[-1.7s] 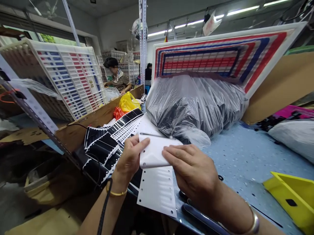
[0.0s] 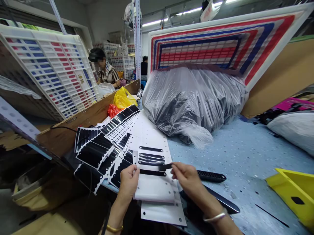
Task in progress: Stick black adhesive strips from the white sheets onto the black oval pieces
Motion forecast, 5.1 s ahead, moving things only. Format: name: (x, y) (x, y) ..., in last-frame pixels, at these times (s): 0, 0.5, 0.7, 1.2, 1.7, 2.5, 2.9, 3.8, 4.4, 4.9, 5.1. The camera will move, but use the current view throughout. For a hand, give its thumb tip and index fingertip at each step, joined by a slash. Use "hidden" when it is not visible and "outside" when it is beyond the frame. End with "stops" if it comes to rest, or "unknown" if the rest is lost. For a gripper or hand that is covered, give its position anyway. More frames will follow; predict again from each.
white backing sheet with black strips: (154, 179) (149, 174) (143, 174) stops
black adhesive strip: (158, 166) (213, 191) (202, 208) (225, 207) (257, 192) (214, 180) (211, 185) (207, 184) (205, 184) stops
black adhesive strip: (153, 173) (153, 169) (147, 170) stops
black oval lattice piece: (210, 176) (210, 176) (210, 176) (210, 176) (210, 176) (205, 183) (210, 187) (206, 186) stops
left hand: (143, 169)/(143, 173) (154, 167)/(152, 167) (185, 182)/(181, 185) (211, 188)/(199, 185) (215, 194)/(220, 198) (190, 181)/(192, 179) (193, 183)/(196, 181) stops
right hand: (170, 163)/(170, 175) (221, 196)/(209, 190) outside/(224, 225) (239, 219)/(232, 210) (260, 197)/(257, 197) (221, 184)/(216, 183) (226, 190)/(218, 185) (220, 189)/(217, 192) (219, 189)/(216, 193) stops

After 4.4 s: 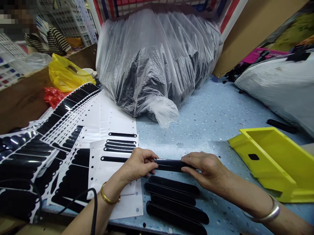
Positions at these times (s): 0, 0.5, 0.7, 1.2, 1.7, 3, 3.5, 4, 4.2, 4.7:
black adhesive strip: (170, 164) (171, 164) (170, 163) (169, 164) (172, 165) (173, 165) (174, 165) (175, 165) (177, 165) (174, 165)
black oval lattice piece: (170, 166) (170, 166) (169, 166) (169, 166) (171, 168) (173, 168) (174, 169) (176, 169) (177, 169) (174, 168)
left hand: (159, 166)/(161, 163) (158, 166)/(160, 162) (158, 166)/(160, 162) (158, 161)/(159, 163) (160, 160)/(158, 164) (165, 161)/(160, 165) stops
right hand: (184, 166)/(181, 169) (184, 165)/(182, 171) (184, 165)/(183, 171) (183, 166)/(181, 171) (182, 168)/(179, 169) (187, 167)/(178, 166) (191, 166)/(179, 162) (197, 161)/(185, 157) (211, 160)/(201, 156) (190, 162)/(197, 172)

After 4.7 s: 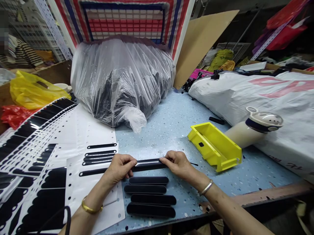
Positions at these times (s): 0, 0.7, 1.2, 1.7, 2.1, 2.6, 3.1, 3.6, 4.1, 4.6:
black adhesive strip: (149, 163) (151, 163) (151, 163) (148, 163) (150, 162) (142, 167) (152, 173) (154, 170) (148, 168) (150, 173)
black oval lattice piece: (149, 166) (151, 165) (151, 165) (148, 165) (150, 164) (142, 168) (152, 173) (154, 171) (148, 169) (150, 174)
left hand: (140, 162)/(138, 166) (140, 169)/(140, 165) (139, 174)/(141, 167) (137, 171)/(141, 168) (137, 173)/(140, 164) (137, 169)/(137, 169) (137, 173)/(137, 173) (141, 219)/(143, 169) (138, 205)/(128, 164) (144, 211)/(133, 164)
right hand: (160, 157)/(167, 165) (165, 157)/(170, 165) (164, 151)/(169, 160) (154, 154)/(159, 159) (163, 147)/(164, 156) (141, 159)/(147, 162) (172, 165)/(171, 173) (171, 174)/(164, 175) (173, 176)/(163, 167) (173, 212)/(171, 180)

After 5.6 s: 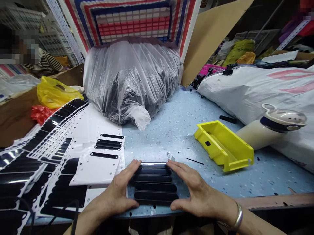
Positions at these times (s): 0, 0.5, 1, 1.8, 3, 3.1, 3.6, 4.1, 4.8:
black adhesive strip: (154, 165) (152, 163) (149, 132) (152, 128) hidden hidden hidden hidden hidden
black oval lattice piece: (154, 166) (152, 163) (149, 132) (149, 130) (149, 130) (149, 130) (149, 130) (151, 146) (154, 156)
black oval lattice piece: (153, 172) (153, 173) (149, 138) (149, 134) (149, 134) (149, 134) (149, 134) (152, 151) (155, 162)
black oval lattice piece: (153, 178) (155, 181) (148, 144) (147, 139) (147, 139) (147, 139) (147, 139) (154, 156) (156, 168)
black oval lattice piece: (156, 187) (157, 188) (150, 147) (149, 143) (149, 143) (149, 143) (149, 143) (155, 163) (157, 176)
black oval lattice piece: (156, 196) (157, 198) (153, 154) (153, 154) (152, 152) (152, 152) (150, 149) (157, 169) (158, 182)
left hand: (133, 202)/(139, 162) (136, 202)/(133, 157) (139, 132)/(139, 145) (137, 127)/(134, 133) (138, 158)/(140, 155) (138, 154)/(140, 154) (134, 136)/(135, 134) (139, 141)/(144, 145) (138, 153)/(143, 153)
right hand: (174, 206)/(169, 163) (179, 198)/(168, 163) (156, 130)/(163, 139) (158, 127)/(159, 126) (163, 156)/(166, 155) (161, 153)/(166, 156) (163, 127)/(169, 137) (159, 139)/(156, 147) (167, 146)/(160, 153)

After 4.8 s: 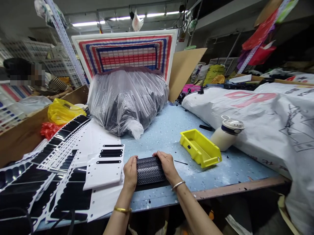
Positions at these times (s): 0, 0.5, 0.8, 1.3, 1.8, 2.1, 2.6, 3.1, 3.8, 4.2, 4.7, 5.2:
white backing sheet with black strips: (105, 167) (105, 167) (105, 167) (105, 167) (104, 183) (105, 192) (102, 217) (111, 185) (101, 162) (105, 163) stops
black adhesive strip: (109, 162) (109, 162) (109, 162) (109, 162) (104, 184) (102, 193) (96, 213) (107, 189) (142, 164) (143, 185) (147, 187) (160, 174)
left hand: (134, 157)/(138, 158) (128, 171)/(130, 165) (122, 213)/(125, 198) (106, 202)/(112, 188) (93, 208)/(102, 204) (92, 233)/(95, 217) (86, 226)/(93, 214) (103, 190)/(108, 188) (88, 167)/(84, 168) (132, 177)/(130, 185) (137, 182)/(137, 193) (137, 189)/(138, 182)
right hand: (157, 150)/(152, 157) (186, 156)/(185, 158) (189, 155)/(187, 155) (178, 167)/(177, 168) (148, 196)/(144, 185) (118, 205)/(106, 210) outside/(109, 224) (100, 192)/(102, 193) (152, 172)/(150, 170) (161, 193)/(155, 191) (161, 187)/(153, 185) (167, 176)/(165, 175)

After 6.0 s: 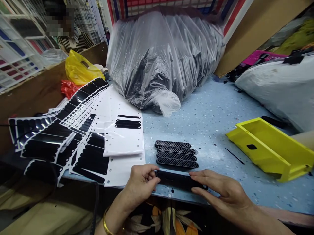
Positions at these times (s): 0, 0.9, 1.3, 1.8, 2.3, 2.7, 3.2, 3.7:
left hand: (158, 179)/(162, 171) (159, 179)/(161, 172) (159, 179)/(161, 172) (160, 169)/(159, 173) (163, 174)/(160, 174) (163, 173)/(159, 177) (161, 167)/(160, 172) (159, 181)/(162, 171)
right hand: (196, 185)/(188, 179) (193, 182)/(186, 176) (193, 181)/(184, 177) (193, 182)/(181, 177) (194, 182)/(184, 182) (194, 182)/(185, 181) (194, 183)/(187, 186) (193, 183)/(186, 183)

